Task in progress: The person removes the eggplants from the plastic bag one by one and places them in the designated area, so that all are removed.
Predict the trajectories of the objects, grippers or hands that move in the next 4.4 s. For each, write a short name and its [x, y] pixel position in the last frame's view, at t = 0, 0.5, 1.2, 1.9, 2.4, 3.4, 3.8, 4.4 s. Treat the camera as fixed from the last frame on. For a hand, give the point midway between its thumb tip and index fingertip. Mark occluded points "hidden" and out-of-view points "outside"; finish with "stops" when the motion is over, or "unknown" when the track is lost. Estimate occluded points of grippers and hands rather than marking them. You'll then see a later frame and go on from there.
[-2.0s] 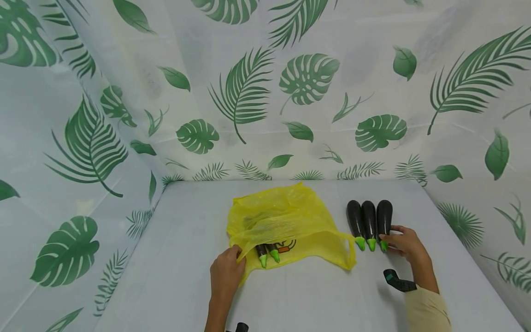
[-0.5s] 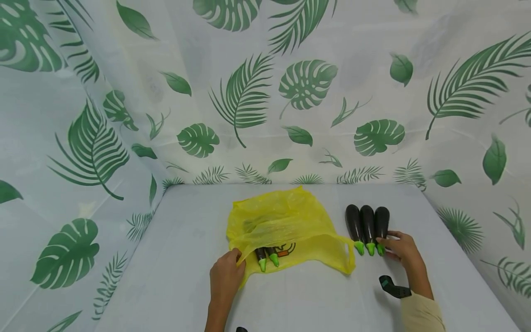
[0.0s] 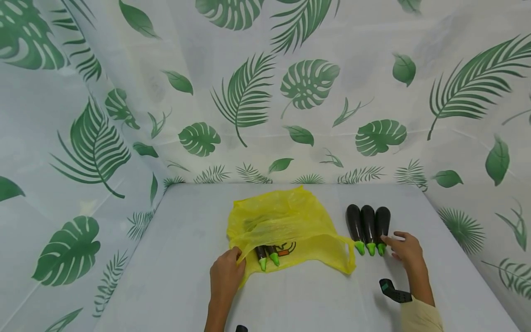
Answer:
right hand: [398, 233] [374, 219] [303, 254] [283, 249] [276, 239] [281, 241] stops

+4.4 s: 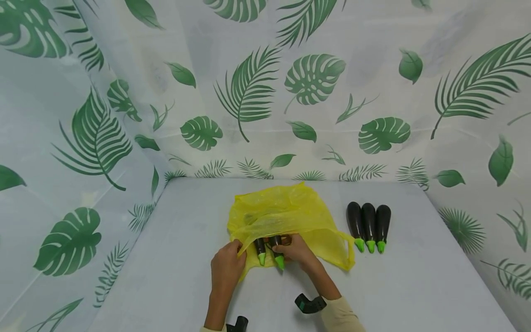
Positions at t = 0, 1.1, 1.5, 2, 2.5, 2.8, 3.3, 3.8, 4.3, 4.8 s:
dark eggplant with green stem: [275, 244] [276, 263] [279, 267] [299, 246] [329, 224] [349, 221] [370, 224] [398, 226] [400, 230] [397, 227]
right hand: [284, 239] [291, 266] [295, 273] [312, 251] [341, 231] [361, 225] [380, 229] [407, 231] stops

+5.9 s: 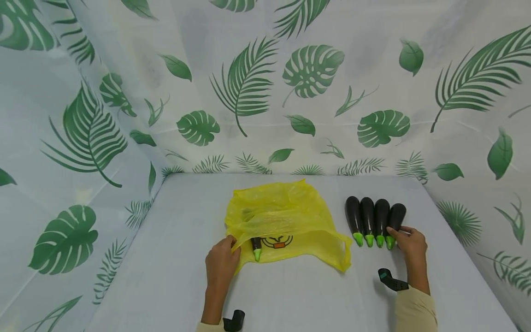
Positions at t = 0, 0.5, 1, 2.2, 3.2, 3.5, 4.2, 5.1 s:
right hand: [405, 227] [405, 228] [409, 228] [380, 214] [284, 248] [280, 240] [268, 234] [262, 237]

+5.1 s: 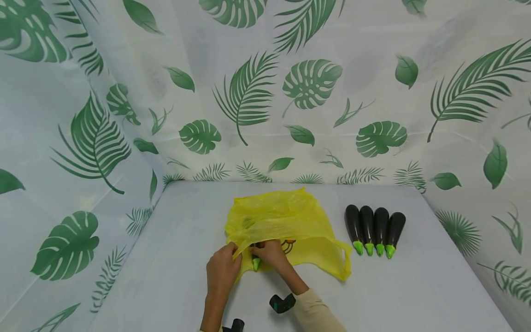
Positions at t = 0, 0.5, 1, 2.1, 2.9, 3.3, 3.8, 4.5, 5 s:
dark eggplant with green stem: [255, 246] [256, 249] [258, 262] [266, 290] [297, 248] [338, 223] [396, 226] [412, 239] [410, 236]
right hand: [262, 243] [263, 245] [265, 254] [278, 291] [308, 253] [349, 229] [404, 233] [420, 243] [421, 242]

